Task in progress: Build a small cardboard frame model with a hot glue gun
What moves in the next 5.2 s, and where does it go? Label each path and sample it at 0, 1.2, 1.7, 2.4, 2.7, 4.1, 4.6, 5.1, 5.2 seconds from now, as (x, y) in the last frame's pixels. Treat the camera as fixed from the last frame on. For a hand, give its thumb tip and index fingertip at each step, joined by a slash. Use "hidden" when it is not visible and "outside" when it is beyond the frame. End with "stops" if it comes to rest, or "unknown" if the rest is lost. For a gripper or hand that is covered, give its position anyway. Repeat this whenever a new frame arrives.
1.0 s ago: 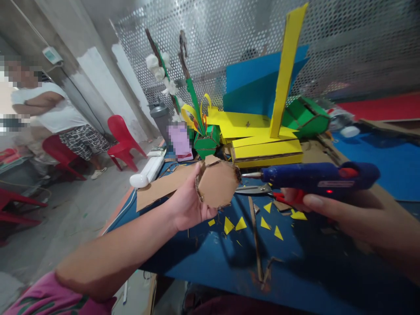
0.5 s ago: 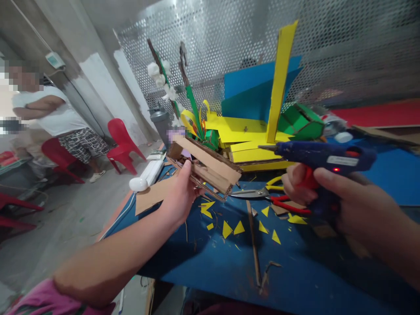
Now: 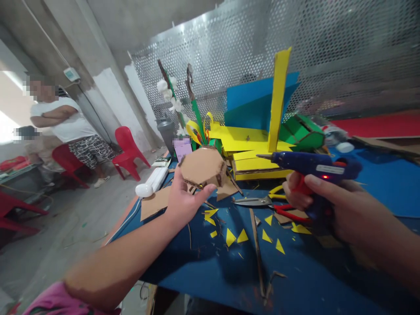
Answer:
hexagonal cardboard frame: (202, 168) (205, 171) (199, 173) (198, 176) (200, 176) hidden hidden (234, 212) (227, 215)
blue hot glue gun: (314, 168) (320, 157) (378, 155) (387, 182) stops
square cardboard piece: hidden hidden (317, 175) (317, 175) (313, 176) (263, 219) (289, 237) stops
left hand: (215, 182)/(199, 164) (194, 161)/(204, 168) (186, 161)/(203, 168) (188, 164)/(204, 165) (192, 166)/(207, 167) unknown
right hand: (296, 176)/(292, 187) (306, 173)/(307, 169) (379, 160)/(383, 160) (338, 183)/(334, 172) (323, 190)/(303, 180) (271, 182)/(264, 174) (286, 171)/(280, 166) (259, 218)/(241, 183) (257, 214)/(237, 191)

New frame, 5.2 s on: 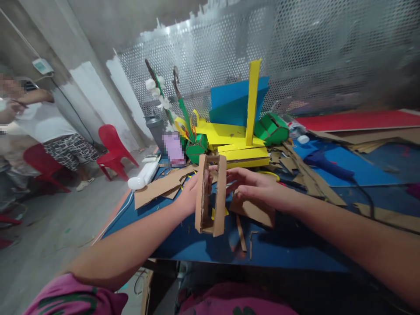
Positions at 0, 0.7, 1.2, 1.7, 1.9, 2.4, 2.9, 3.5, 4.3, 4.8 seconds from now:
hexagonal cardboard frame: (211, 195) (217, 197) (232, 183) (233, 179) (231, 179) (228, 180) (224, 190) stops
L-shaped cardboard piece: (158, 187) (158, 187) (175, 176) (177, 178) (185, 175) (184, 175) (195, 185) stops
left hand: (212, 170)/(218, 172) (219, 171)/(225, 180) (184, 183)/(178, 176) (194, 168)/(185, 152) (190, 157)/(185, 151) (175, 148)/(175, 147) (190, 158)/(188, 153) (192, 161)/(189, 156) stops
right hand: (233, 188)/(219, 175) (227, 203)/(223, 194) (238, 184)/(231, 180) (239, 180)/(234, 176) (238, 181)/(235, 176) (234, 181)/(233, 178) (227, 193)/(226, 185) stops

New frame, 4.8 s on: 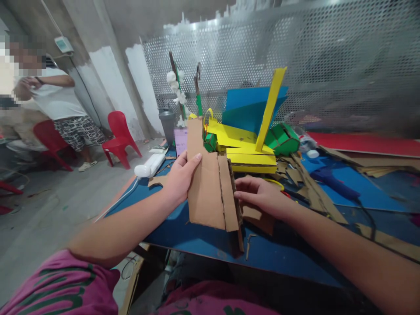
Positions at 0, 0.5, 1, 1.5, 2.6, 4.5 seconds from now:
hexagonal cardboard frame: (228, 192) (228, 192) (229, 190) (231, 189) (231, 189) (239, 179)
left hand: (203, 154)/(201, 152) (211, 164)/(208, 155) (212, 164)/(215, 164) (213, 163)/(214, 164) (212, 160)/(211, 162) unknown
right hand: (231, 195)/(232, 188) (232, 195)/(233, 191) (233, 193)/(232, 188) (232, 194)/(233, 188) (232, 193)/(232, 189) (246, 178)/(248, 178)

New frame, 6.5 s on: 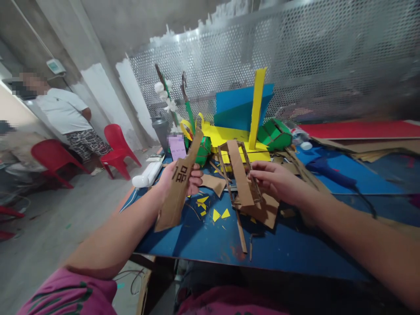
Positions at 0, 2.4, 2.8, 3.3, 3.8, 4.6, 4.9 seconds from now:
L-shaped cardboard piece: (178, 186) (178, 193) (209, 191) (210, 178) (210, 177) (212, 180) (212, 180)
left hand: (190, 158)/(193, 167) (185, 162)/(195, 169) (206, 188)/(211, 177) (206, 172)/(207, 167) (206, 172)/(204, 170) (210, 176)/(208, 168) (211, 176)/(209, 170)
right hand: (246, 173)/(250, 172) (245, 176)/(246, 174) (245, 175)/(247, 176) (243, 177)/(244, 176) (241, 181)/(243, 178) (239, 183)/(241, 180) (238, 182)/(240, 181)

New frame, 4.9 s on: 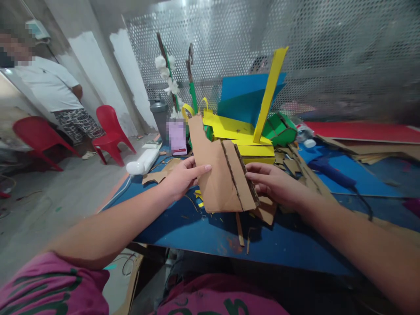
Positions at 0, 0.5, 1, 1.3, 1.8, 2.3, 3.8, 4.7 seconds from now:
hexagonal cardboard frame: (240, 175) (235, 183) (236, 183) (236, 183) (235, 181) stops
L-shaped cardboard piece: (213, 171) (209, 177) (209, 177) (209, 179) (211, 181) (210, 180) (208, 176) (208, 175)
left hand: (213, 167)/(210, 161) (216, 170)/(216, 165) (218, 175)/(217, 164) (218, 173)/(218, 165) (216, 168)/(218, 169) (214, 166)/(216, 168) (219, 172)/(217, 164) (219, 171)/(217, 162)
right hand: (241, 175)/(242, 174) (238, 180)/(237, 177) (239, 180)/(239, 177) (241, 181)/(240, 178) (239, 179)/(238, 179) (238, 177)/(236, 178) (232, 192)/(235, 185) (232, 192)/(235, 184)

